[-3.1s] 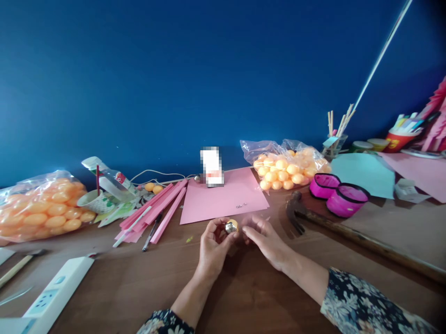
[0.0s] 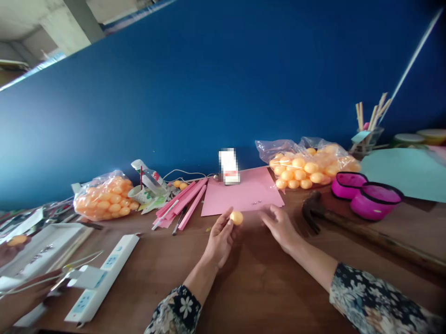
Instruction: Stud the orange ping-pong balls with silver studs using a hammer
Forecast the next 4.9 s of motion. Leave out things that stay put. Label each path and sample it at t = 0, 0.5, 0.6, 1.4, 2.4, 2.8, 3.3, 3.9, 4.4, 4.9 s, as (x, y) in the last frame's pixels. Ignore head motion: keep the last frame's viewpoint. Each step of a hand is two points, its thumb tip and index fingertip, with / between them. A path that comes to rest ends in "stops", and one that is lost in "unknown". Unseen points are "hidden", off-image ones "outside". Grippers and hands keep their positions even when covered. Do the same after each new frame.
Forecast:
orange ping-pong ball with silver studs: (236, 218) (240, 219) (245, 225) (243, 221) (249, 212) stops
left hand: (233, 220)/(232, 208) (242, 227)/(241, 212) (243, 228)/(244, 213) (246, 227)/(245, 214) (245, 213)/(246, 207) (246, 213)/(247, 203) stops

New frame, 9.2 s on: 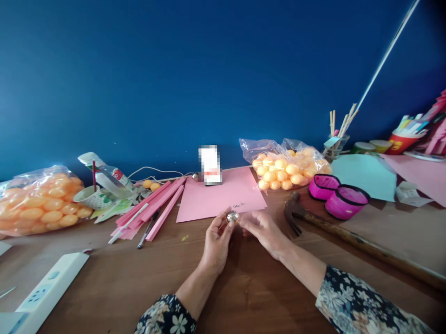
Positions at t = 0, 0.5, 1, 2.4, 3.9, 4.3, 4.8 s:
orange ping-pong ball with silver studs: (232, 218) (233, 218) (233, 219) (233, 218) (235, 223) (232, 223) (215, 218)
left hand: (233, 221)/(230, 208) (235, 222)/(230, 209) (234, 222)/(231, 209) (234, 221)/(232, 208) (233, 221)/(237, 212) (235, 223)/(234, 212) (216, 214)/(216, 207)
right hand: (240, 220)/(240, 223) (241, 220)/(241, 224) (240, 220)/(241, 224) (240, 215)/(242, 220) (235, 230)/(234, 217) (236, 228)/(235, 220) (246, 220)/(248, 207)

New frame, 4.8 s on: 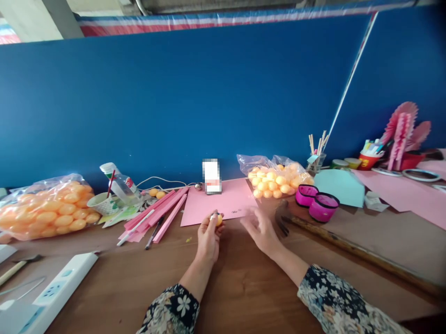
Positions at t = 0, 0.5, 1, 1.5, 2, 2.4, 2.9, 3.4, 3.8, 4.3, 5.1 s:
orange ping-pong ball with silver studs: (217, 219) (216, 220) (217, 220) (219, 220) (226, 221) (227, 220) (228, 220) stops
left hand: (218, 215)/(218, 211) (217, 215)/(217, 211) (219, 216)/(219, 211) (222, 217)/(219, 210) (231, 220)/(224, 212) (234, 222)/(227, 211) stops
right hand: (244, 220)/(245, 210) (243, 211)/(240, 210) (241, 209)/(240, 211) (238, 226)/(235, 225) (241, 222)/(239, 223) (243, 218)/(240, 218) (243, 219)/(240, 220) stops

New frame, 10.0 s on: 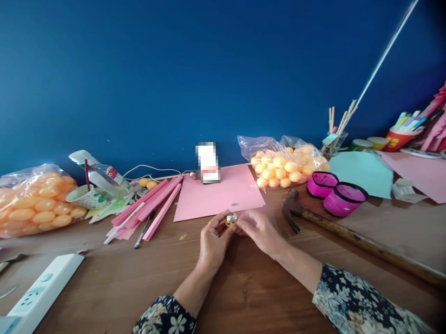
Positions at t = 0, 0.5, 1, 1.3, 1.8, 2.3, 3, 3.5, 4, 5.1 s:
orange ping-pong ball with silver studs: (231, 220) (231, 220) (230, 219) (232, 219) (230, 221) (226, 222) (225, 225) (226, 226) (225, 228) (226, 218)
left hand: (236, 227)/(229, 211) (236, 225)/(228, 209) (234, 221)/(230, 210) (230, 220)/(230, 210) (230, 218)/(229, 210) (224, 216)/(227, 213) (221, 215)/(229, 217) (225, 217)/(231, 219) (221, 217)/(231, 221) (224, 217)/(222, 205)
right hand: (237, 220)/(239, 224) (238, 216)/(239, 219) (236, 220)/(239, 221) (236, 220)/(239, 219) (235, 222)/(238, 220) (243, 214)/(235, 200) (245, 213)/(236, 207) (248, 210)/(248, 213) (250, 210)/(247, 213) (250, 204)/(250, 204)

